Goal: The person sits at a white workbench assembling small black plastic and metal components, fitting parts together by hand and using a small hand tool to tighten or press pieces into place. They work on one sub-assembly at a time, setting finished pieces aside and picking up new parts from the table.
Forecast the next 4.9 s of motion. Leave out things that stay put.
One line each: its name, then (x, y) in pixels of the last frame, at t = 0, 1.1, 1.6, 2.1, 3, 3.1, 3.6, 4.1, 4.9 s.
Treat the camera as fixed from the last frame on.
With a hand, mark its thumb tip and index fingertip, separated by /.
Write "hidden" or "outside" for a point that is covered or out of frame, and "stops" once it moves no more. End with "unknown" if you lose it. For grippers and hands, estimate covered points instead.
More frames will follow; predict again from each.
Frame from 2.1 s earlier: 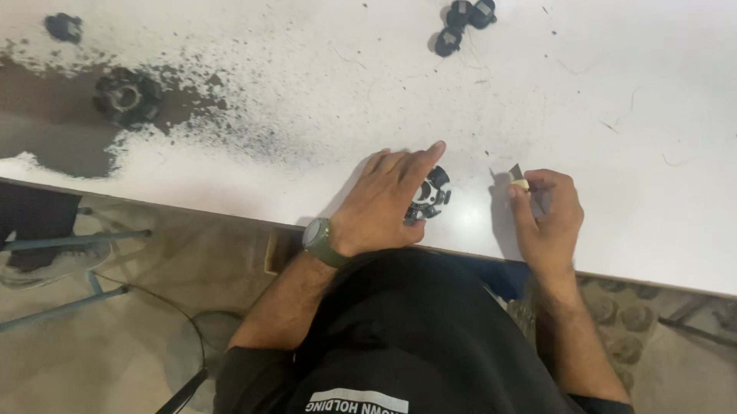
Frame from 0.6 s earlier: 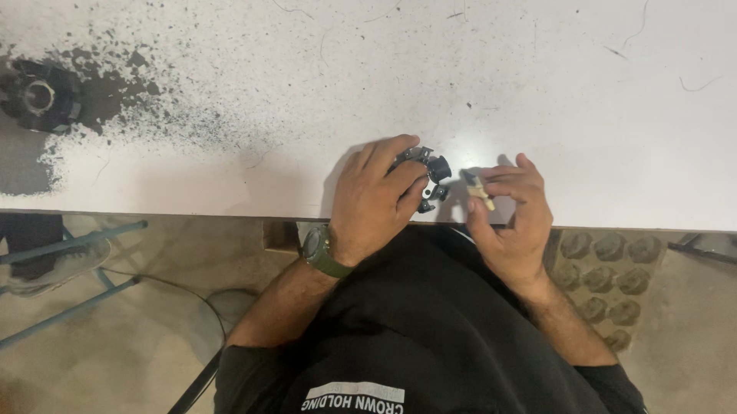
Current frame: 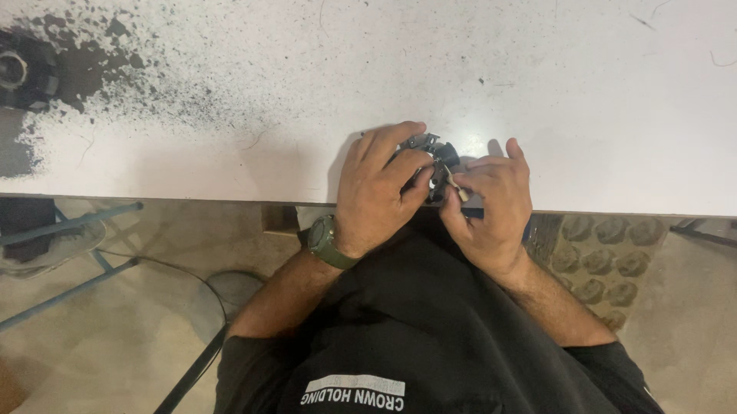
small blade with cream taped handle: (456, 186) (462, 187) (452, 186) (478, 173) (466, 178) (465, 178) (452, 186) (449, 181) (452, 179)
left hand: (427, 175)/(426, 158) (429, 174)/(422, 165) (426, 170)/(423, 163) (405, 161)/(441, 128) (410, 181)/(418, 163) (419, 183)/(425, 164) (418, 163)/(420, 153) (419, 162)/(418, 152) (407, 169)/(415, 154)
right hand: (450, 187)/(460, 177) (455, 186)/(467, 178) (451, 187)/(457, 181) (473, 175)/(486, 168) (456, 175)/(469, 167) (455, 176)/(468, 168) (448, 184)/(456, 183) (445, 183)/(454, 180) (444, 181)/(454, 173)

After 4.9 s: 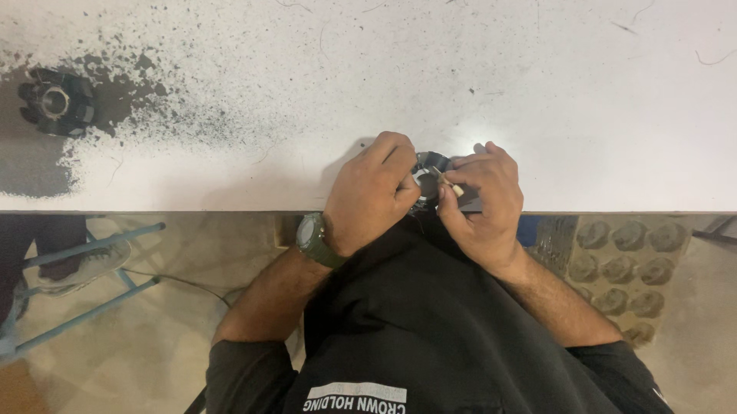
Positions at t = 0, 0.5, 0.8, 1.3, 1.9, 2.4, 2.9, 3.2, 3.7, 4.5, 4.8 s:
small blade with cream taped handle: (449, 183) (445, 190) (441, 185) (487, 159) (494, 91) (509, 90) (517, 81) (520, 76) (529, 66) (542, 51) (596, 36)
black stator core with metal hub: (425, 183) (423, 182) (422, 182) (463, 156) (481, 94) (485, 93) (494, 86) (497, 86) (505, 77) (522, 62) (568, 50)
black stator core with metal hub: (56, 101) (56, 101) (56, 101) (56, 101) (56, 101) (56, 101) (56, 101) (56, 101) (56, 101) (56, 101) (83, 87)
left hand: (406, 175)/(412, 161) (400, 179)/(406, 161) (400, 178)/(406, 162) (287, 130)/(284, 127) (271, 164)/(268, 159) (276, 163)/(271, 156) (277, 159)/(271, 150) (276, 158)/(271, 151) (275, 151)/(268, 144) (73, 138)/(5, 142) (123, 98)/(24, 78)
right hand: (442, 185)/(450, 177) (438, 190)/(447, 184) (435, 189)/(441, 182) (474, 161)/(483, 149) (487, 100)/(494, 80) (492, 100)/(503, 75) (502, 92)/(513, 71) (506, 85)/(520, 64) (515, 76)/(528, 52) (538, 61)/(556, 50) (584, 46)/(601, 31)

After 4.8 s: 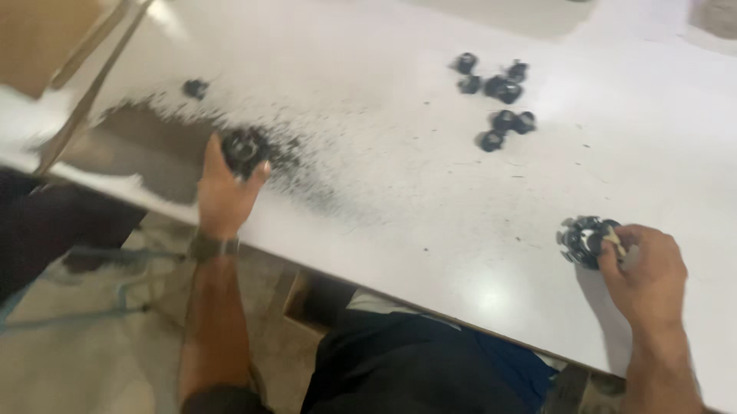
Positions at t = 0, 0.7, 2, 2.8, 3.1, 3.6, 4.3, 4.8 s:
small blade with cream taped handle: (615, 240) (640, 243) (638, 250) (500, 311) (491, 312) stops
black stator core with metal hub: (592, 243) (619, 247) stops
black stator core with metal hub: (244, 151) (386, 229) (449, 272) (468, 287) stops
left hand: (268, 167)/(214, 134) (412, 255)/(384, 191) (438, 298)/(459, 234) (465, 294)/(474, 278) (468, 294)/(469, 282) (467, 292)/(470, 283) (473, 293)/(470, 286) (467, 291)/(465, 282)
right hand: (605, 244)/(619, 239) (630, 243)/(651, 233) (629, 252)/(650, 238) (493, 313)/(512, 304) (483, 308)/(496, 302) (480, 312)/(489, 303) (480, 304)/(491, 299) (481, 308)/(492, 306)

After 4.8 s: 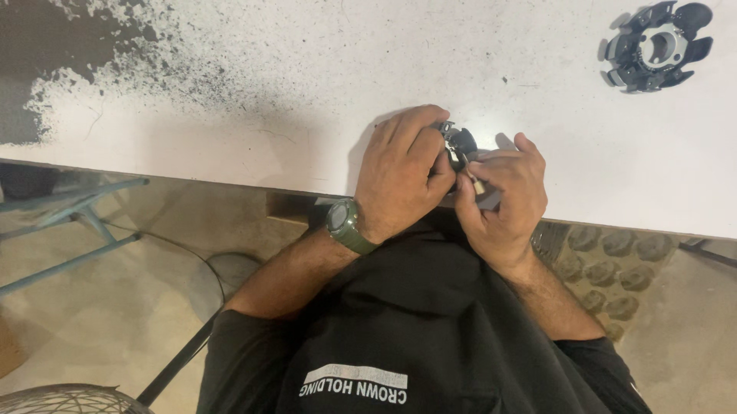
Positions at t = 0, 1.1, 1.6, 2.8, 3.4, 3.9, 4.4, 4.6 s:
small blade with cream taped handle: (473, 181) (484, 169) (480, 177) (464, 167) stops
left hand: (441, 156)/(436, 146) (432, 150)/(438, 133) (435, 148)/(436, 132) (423, 159)/(424, 148) stops
right hand: (461, 172)/(474, 169) (469, 162)/(482, 153) (470, 174)/(480, 168) (454, 176)/(464, 167) stops

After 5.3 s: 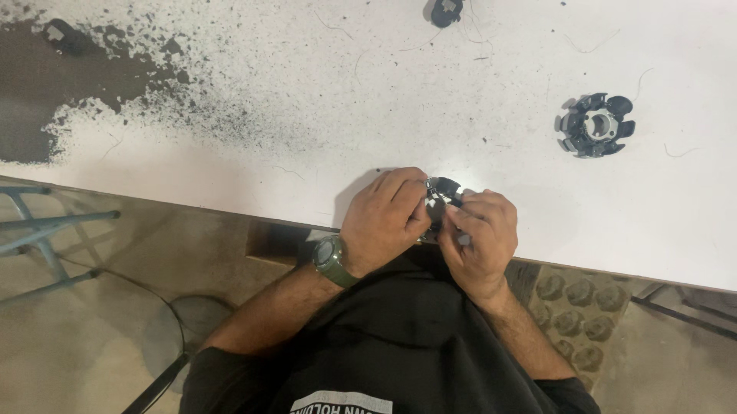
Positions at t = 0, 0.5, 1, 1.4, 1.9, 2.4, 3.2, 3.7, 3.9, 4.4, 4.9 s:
small blade with cream taped handle: (450, 206) (451, 206) (472, 199) (506, 197) (433, 206) (433, 206) (433, 206) (433, 206) (433, 206) (441, 203) (566, 166)
black stator core with metal hub: (598, 125) (598, 125) (598, 125) (598, 125) (598, 125) (598, 125) outside outside outside outside hidden
black stator core with metal hub: (435, 208) (432, 205) (453, 197) (498, 184) (496, 178) (568, 164) outside hidden hidden hidden hidden
left hand: (419, 202)/(420, 190) (416, 220)/(420, 207) (371, 209)/(369, 200) (344, 177)/(339, 158) (409, 221)/(401, 178) (410, 220)/(400, 179) (408, 217)/(398, 184) (406, 207)/(397, 181) (401, 200)/(396, 181) (403, 205)/(395, 182) (351, 169)/(342, 138)
right hand: (444, 212)/(452, 210) (444, 214)/(454, 207) (463, 207)/(473, 197) (493, 207)/(505, 201) (449, 212)/(473, 192) (518, 183)/(555, 167) (692, 208)/outside outside (511, 220)/(519, 216) (455, 213)/(457, 207) (569, 170)/(573, 177)

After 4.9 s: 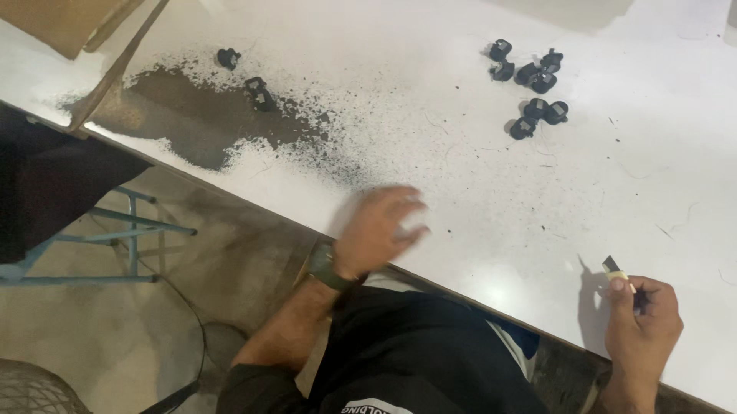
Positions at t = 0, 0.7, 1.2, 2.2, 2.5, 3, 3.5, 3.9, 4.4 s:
small blade with cream taped handle: (618, 276) (594, 282) (597, 280) (599, 279) (561, 285) (542, 283) (543, 284) (515, 270) (513, 278)
small black plastic bobbin: (228, 58) (278, 115) (483, 209) (499, 214) stops
small black plastic bobbin: (263, 101) hidden hidden (480, 263) (487, 280) (495, 282) (490, 274) (490, 277) (495, 282)
small black plastic bobbin: (254, 87) (393, 173) (482, 227) (494, 234) stops
left hand: (427, 232)/(425, 207) (295, 120)/(283, 96) (474, 258)/(485, 219) (476, 275)/(486, 248) (481, 294)/(486, 274) (484, 292)/(494, 274) (475, 289)/(492, 259) (475, 280)/(485, 272) (477, 293)/(482, 284)
right hand: (620, 280)/(625, 289) (597, 286)/(598, 289) (601, 285)/(602, 286) (602, 283)/(606, 285) (565, 290)/(572, 288) (533, 297)/(549, 283) (552, 289)/(555, 284) (505, 299)/(512, 277) (485, 296)/(509, 284)

